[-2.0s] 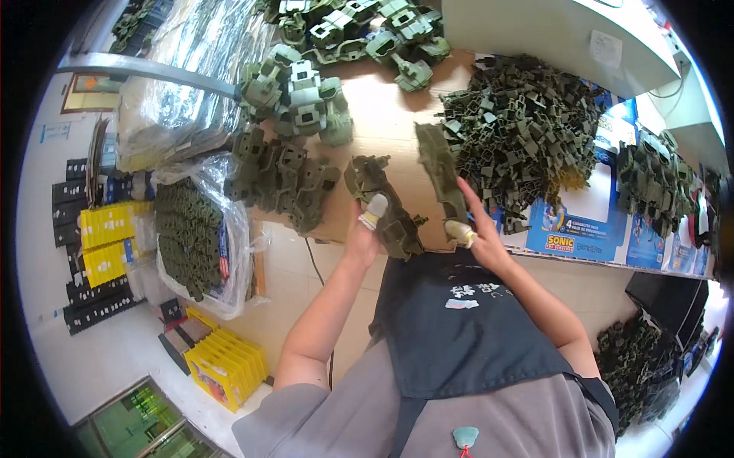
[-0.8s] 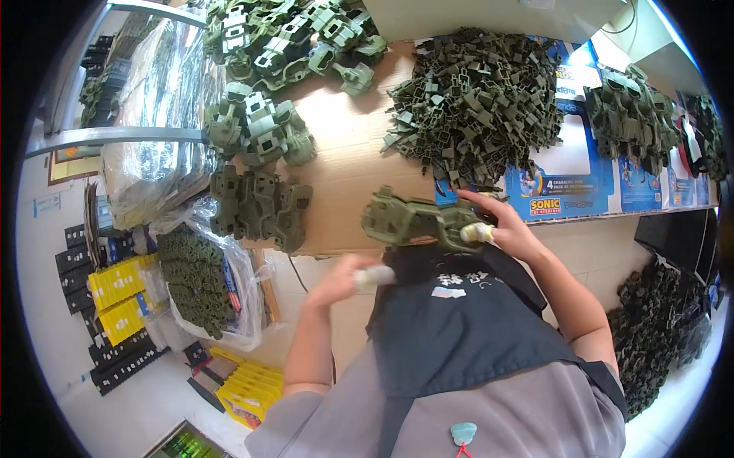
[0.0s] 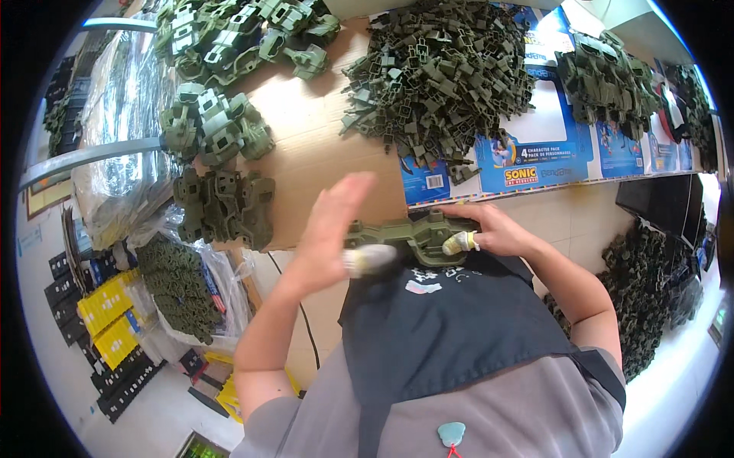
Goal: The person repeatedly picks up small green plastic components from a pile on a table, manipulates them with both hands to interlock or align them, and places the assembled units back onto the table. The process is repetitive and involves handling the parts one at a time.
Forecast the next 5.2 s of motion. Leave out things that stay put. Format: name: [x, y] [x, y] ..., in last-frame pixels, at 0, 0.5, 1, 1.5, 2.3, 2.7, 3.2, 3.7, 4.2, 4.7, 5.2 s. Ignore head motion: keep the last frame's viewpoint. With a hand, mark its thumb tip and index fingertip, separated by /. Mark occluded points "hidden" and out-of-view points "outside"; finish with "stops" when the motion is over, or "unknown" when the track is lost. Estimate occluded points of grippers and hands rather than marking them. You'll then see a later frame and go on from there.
dark green plastic toy chassis: [407, 240] [422, 241] [418, 237] [424, 237] [419, 210] [407, 225] [411, 174] [485, 234] [513, 228] [575, 90] [571, 67]
green plastic toy body shell: [407, 240] [422, 245] [420, 241] [426, 240] [420, 221] [405, 227] [409, 164] [490, 223] [514, 215] [572, 85] [570, 64]
left hand: [388, 250]/[381, 186] [415, 252]/[446, 214] [413, 251]/[444, 212] [410, 245]/[434, 206] [392, 248]/[385, 193] [404, 253]/[397, 206] [398, 207]/[351, 137] [439, 227]/[445, 173] [420, 243]/[425, 183] [378, 193]/[373, 165] [382, 220]/[383, 192]
right hand: [454, 245]/[442, 208] [461, 249]/[446, 222] [459, 249]/[443, 220] [455, 243]/[437, 211] [476, 230]/[468, 187] [423, 237]/[385, 195] [438, 178]/[430, 108] [473, 225]/[462, 169] [511, 239]/[519, 186] [558, 120]/[582, 112] [561, 92]/[587, 89]

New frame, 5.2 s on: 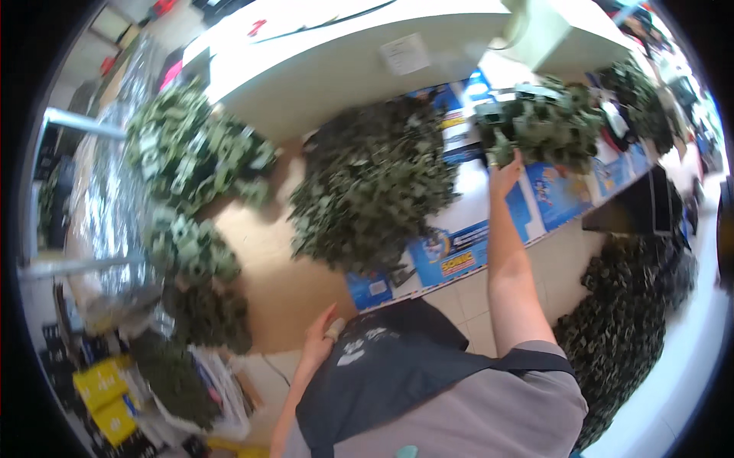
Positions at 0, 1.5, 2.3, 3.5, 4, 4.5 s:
dark green plastic toy chassis: hidden [266, 309] [290, 337] [337, 344] [338, 350] [343, 357]
green plastic toy body shell: hidden [286, 311] [311, 304] stops
small dark green plastic insert: hidden hidden [401, 275] [374, 325] stops
left hand: [337, 327]/[335, 304] [276, 337]/[269, 308] [268, 324]/[298, 313] [349, 328]/[357, 310] [355, 339]/[361, 314] [362, 354]/[365, 323]
right hand: [494, 161]/[518, 150] [317, 329]/[293, 287] [417, 286]/[404, 280] [393, 331]/[377, 318] [391, 332]/[382, 324] [391, 336]/[386, 330]

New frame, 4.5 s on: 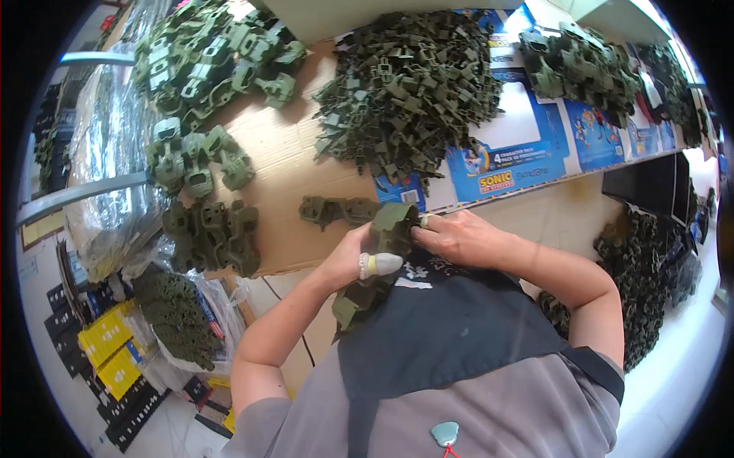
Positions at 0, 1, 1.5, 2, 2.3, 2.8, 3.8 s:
dark green plastic toy chassis: [374, 266] [350, 230] [382, 230] [382, 241] [368, 245] [292, 233] [362, 228]
green plastic toy body shell: [339, 211] [339, 211] [339, 211] [339, 211] [339, 211] [328, 167] [357, 223]
small dark green plastic insert: [411, 232] [348, 191] [390, 190] [390, 203] [371, 204] [265, 213] hidden
small dark green plastic insert: hidden [438, 159] [406, 255] [394, 266] [378, 270] [322, 242] hidden
left hand: [398, 261]/[401, 226] [333, 203]/[364, 204] [375, 202]/[386, 197] [367, 221]/[380, 214] [344, 231]/[360, 222] [285, 241]/[276, 226] [365, 271]/[350, 227]
right hand: [433, 244]/[427, 236] [438, 163]/[447, 155] [427, 264]/[409, 257] [413, 274]/[401, 269] [402, 275]/[380, 268] [357, 204]/[336, 169] [415, 230]/[391, 185]

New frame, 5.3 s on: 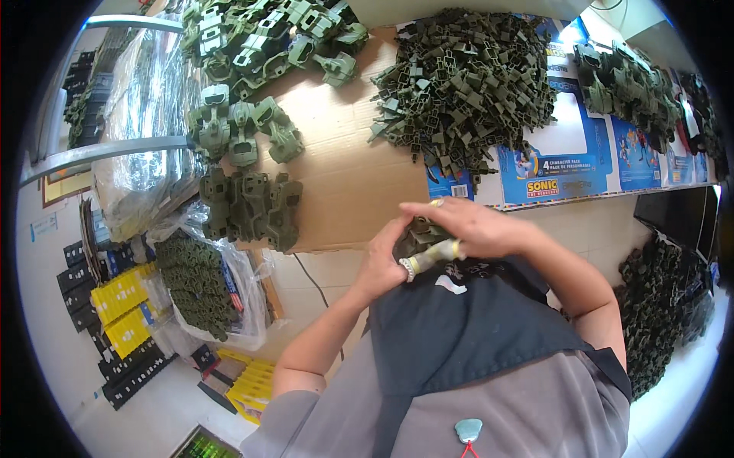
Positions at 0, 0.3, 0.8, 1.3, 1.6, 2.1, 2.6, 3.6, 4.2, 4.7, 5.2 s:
dark green plastic toy chassis: [436, 239] [449, 237] [476, 236] [481, 236] [640, 93] [660, 99] hidden hidden hidden hidden hidden
green plastic toy body shell: [434, 239] [446, 237] [479, 228] [482, 225] [643, 86] [657, 93] hidden hidden hidden hidden hidden
dark green plastic toy chassis: [283, 212] [283, 212] [283, 212] [283, 212] [283, 212] [283, 212] [290, 221] [305, 240] [379, 218] [409, 234] [413, 247]
green plastic toy body shell: [279, 129] [279, 129] [279, 129] [279, 129] [279, 129] [279, 129] [291, 112] [369, 178] [392, 182] stops
small dark green plastic insert: hidden hidden hidden hidden hidden hidden hidden hidden [486, 165] [465, 202] [455, 213]
left hand: [426, 258]/[415, 211] [425, 252]/[417, 202] [462, 229]/[470, 184] [435, 243]/[424, 170] [427, 187]/[385, 126] [293, 233]/[273, 208] [309, 144]/[285, 118] [326, 252]/[287, 233] [345, 196]/[395, 194] [422, 209]/[428, 192] [443, 237]/[443, 205]
right hand: [443, 246]/[407, 205] [457, 229]/[416, 190] [497, 242]/[484, 180] [514, 250]/[526, 202] [636, 134]/[656, 125] [670, 93]/[682, 92] [492, 132]/[476, 106] [393, 217]/[392, 170] [495, 187]/[486, 171] [487, 218]/[472, 200] [477, 230]/[460, 213]

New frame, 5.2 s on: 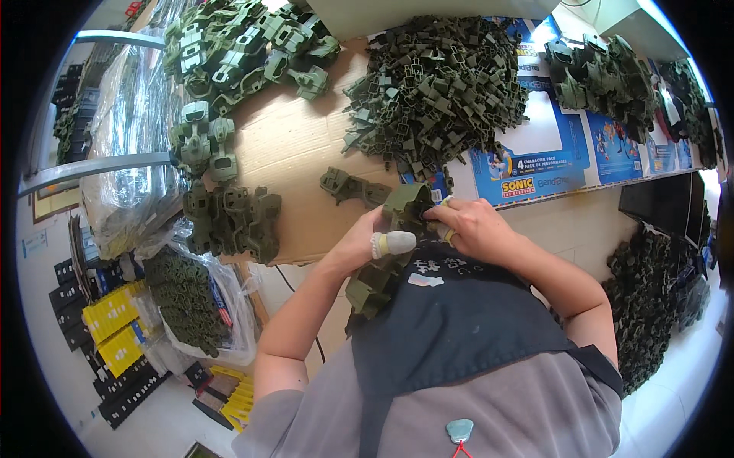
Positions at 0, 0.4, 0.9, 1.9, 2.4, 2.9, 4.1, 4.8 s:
dark green plastic toy chassis: [387, 252] [394, 258] [363, 217] [389, 201] [419, 220] [424, 228] [326, 204] [392, 206]
green plastic toy body shell: [357, 189] [357, 189] [357, 189] [357, 189] [357, 189] [357, 189] [328, 180] [389, 197]
small dark green plastic insert: [425, 216] [430, 229] [363, 177] [413, 180] [438, 182] [442, 192] hidden hidden
small dark green plastic insert: hidden hidden [451, 185] [465, 266] [443, 252] [437, 255] hidden hidden
left hand: [414, 240]/[414, 209] [417, 255]/[417, 223] [356, 190]/[374, 186] [398, 160]/[414, 172] [416, 189]/[430, 193] [416, 196]/[438, 202] [319, 199]/[308, 178] [381, 256]/[380, 215]
right hand: [449, 232]/[430, 216] [447, 241]/[431, 229] [449, 200]/[455, 183] [479, 289]/[469, 273] [462, 267]/[448, 257] [465, 263]/[442, 257] [367, 219]/[358, 170] [437, 220]/[422, 176]

